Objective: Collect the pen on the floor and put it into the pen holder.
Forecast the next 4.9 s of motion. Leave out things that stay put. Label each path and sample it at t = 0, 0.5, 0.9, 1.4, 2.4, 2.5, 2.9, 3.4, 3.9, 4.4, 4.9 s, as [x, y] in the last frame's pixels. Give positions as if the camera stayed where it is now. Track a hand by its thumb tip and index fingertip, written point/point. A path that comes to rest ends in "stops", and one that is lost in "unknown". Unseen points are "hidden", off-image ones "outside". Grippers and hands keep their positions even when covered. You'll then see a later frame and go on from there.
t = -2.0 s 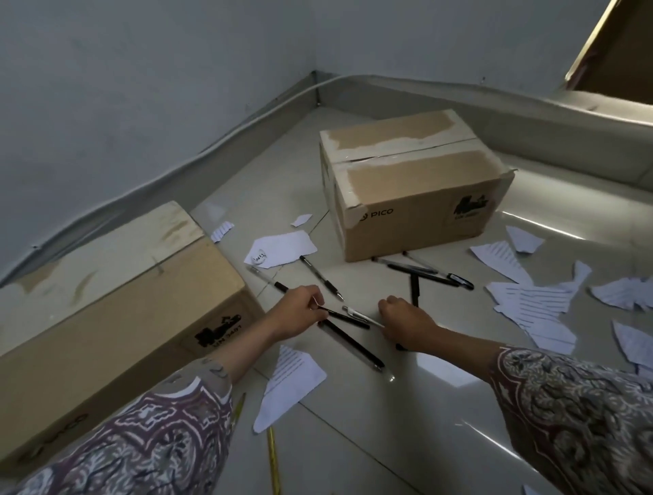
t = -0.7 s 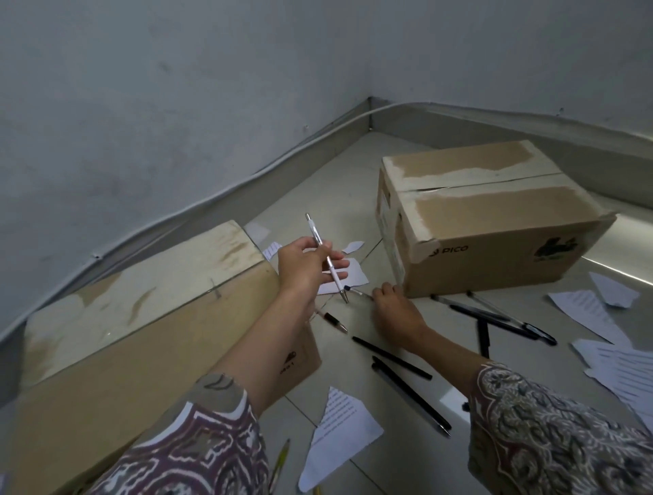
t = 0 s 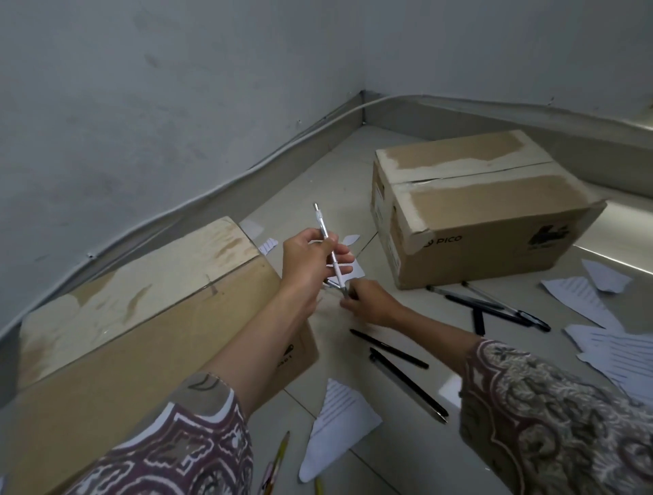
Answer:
white and silver click pen: [329, 245] [380, 322] [385, 333] [397, 301] hidden hidden hidden hidden hidden hidden hidden
clear ballpoint pen: hidden [418, 286] [462, 299] [477, 295] hidden hidden hidden hidden hidden hidden hidden
clear pen with black grip: [342, 289] [436, 287] [478, 302] [493, 303] hidden hidden hidden hidden hidden hidden hidden
slim black pen: [389, 348] [389, 348] [389, 348] [405, 302] outside outside hidden hidden hidden hidden hidden
left hand: [333, 235]/[338, 241] [384, 332]/[381, 333] [386, 339]/[391, 336] [404, 302]/[412, 304] unknown
right hand: [341, 301]/[354, 301] [438, 294]/[444, 307] [480, 312]/[486, 326] [485, 315]/[493, 322] unknown

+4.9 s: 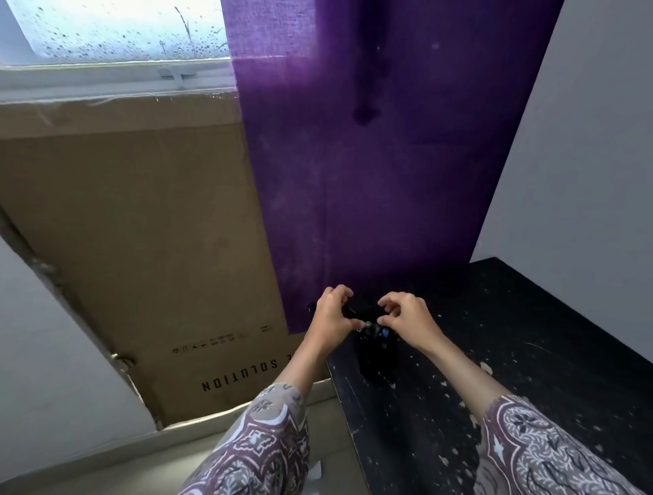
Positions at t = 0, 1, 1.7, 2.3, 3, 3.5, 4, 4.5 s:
left hand: [366, 322]/[353, 293] outside outside outside outside outside outside outside
right hand: [378, 317]/[377, 301] outside/[179, 469] outside outside outside outside outside outside

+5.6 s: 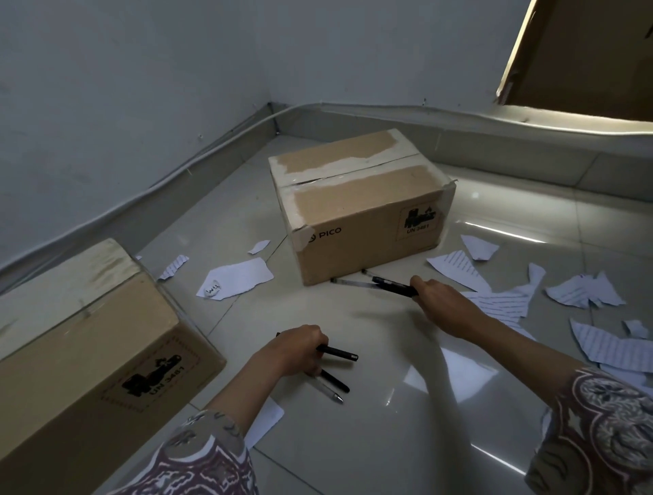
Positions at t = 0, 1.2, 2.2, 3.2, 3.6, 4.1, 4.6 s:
long black pen: [320, 371] [380, 241] hidden hidden hidden hidden hidden
thick black capped pen: [401, 288] [438, 237] hidden hidden hidden hidden hidden
black capped pen: [321, 348] [367, 262] hidden hidden hidden hidden hidden
black ballpoint pen: [406, 292] [425, 256] hidden hidden hidden hidden hidden
left hand: [317, 365]/[317, 352] [379, 257]/[387, 255] unknown
right hand: [415, 294]/[414, 292] [425, 242]/[424, 252] unknown

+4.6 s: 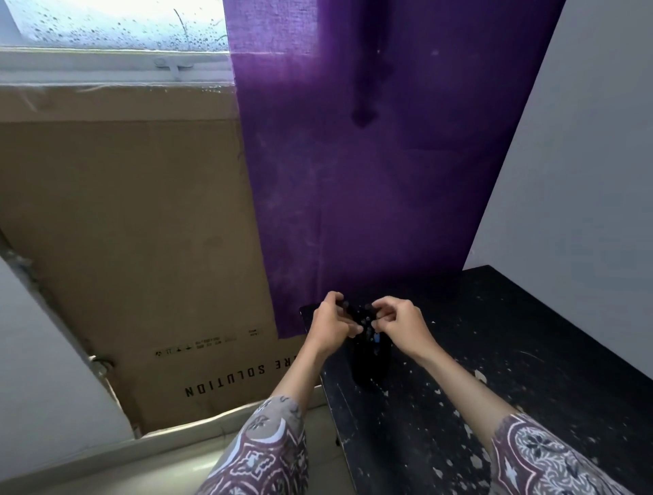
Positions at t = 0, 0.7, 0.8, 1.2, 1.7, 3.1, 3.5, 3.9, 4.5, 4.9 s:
left hand: [359, 330]/[344, 298] [361, 323]/[353, 300] [360, 319]/[350, 300] [318, 344]/[309, 320] outside outside outside outside outside outside
right hand: [373, 322]/[370, 304] [388, 309]/[390, 302] [385, 310]/[382, 299] [371, 318]/[368, 306] [191, 473]/[196, 448] outside outside outside outside outside

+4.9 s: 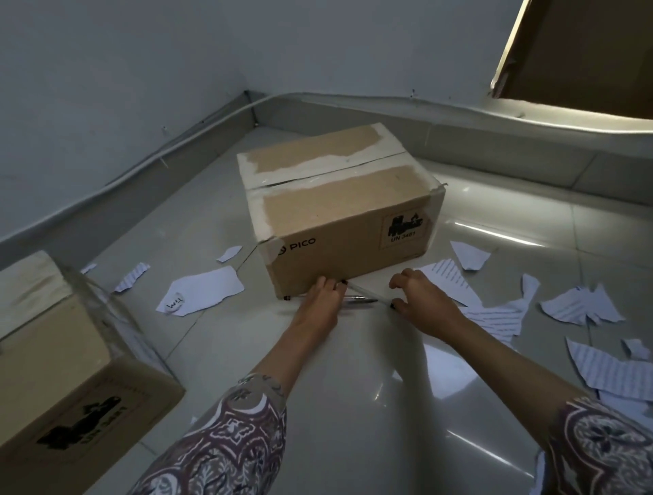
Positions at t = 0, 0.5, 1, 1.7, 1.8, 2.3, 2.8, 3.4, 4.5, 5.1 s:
clear pen with black end: [345, 300] [306, 295] [256, 298] outside hidden hidden hidden hidden hidden hidden
white pen with black cap: [375, 296] [369, 303] [327, 287] outside hidden hidden hidden hidden hidden hidden
gray pen with silver tip: [318, 298] [289, 302] [223, 330] hidden hidden hidden hidden hidden hidden hidden
left hand: [329, 297]/[339, 283] [296, 301]/[303, 307] [258, 298]/[257, 299] unknown
right hand: [395, 293]/[390, 278] [375, 304]/[367, 294] [313, 286]/[317, 290] unknown

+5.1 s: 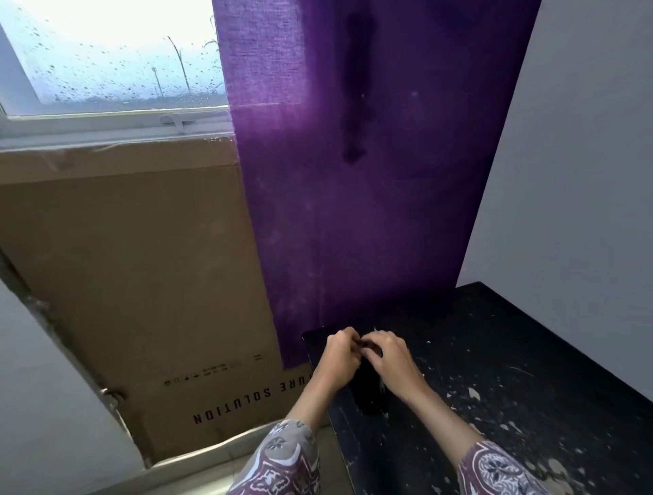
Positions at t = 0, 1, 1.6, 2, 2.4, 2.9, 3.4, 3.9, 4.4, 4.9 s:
left hand: [350, 352]/[360, 343] [330, 369]/[319, 354] [359, 353]/[346, 342] [344, 342]/[342, 333] [335, 354]/[334, 338] [282, 411]/[278, 393] outside unknown
right hand: [363, 345]/[356, 334] [367, 322]/[376, 336] [390, 305]/[388, 316] [372, 328]/[370, 336] [366, 358]/[368, 339] [335, 392]/[342, 367] outside outside outside outside

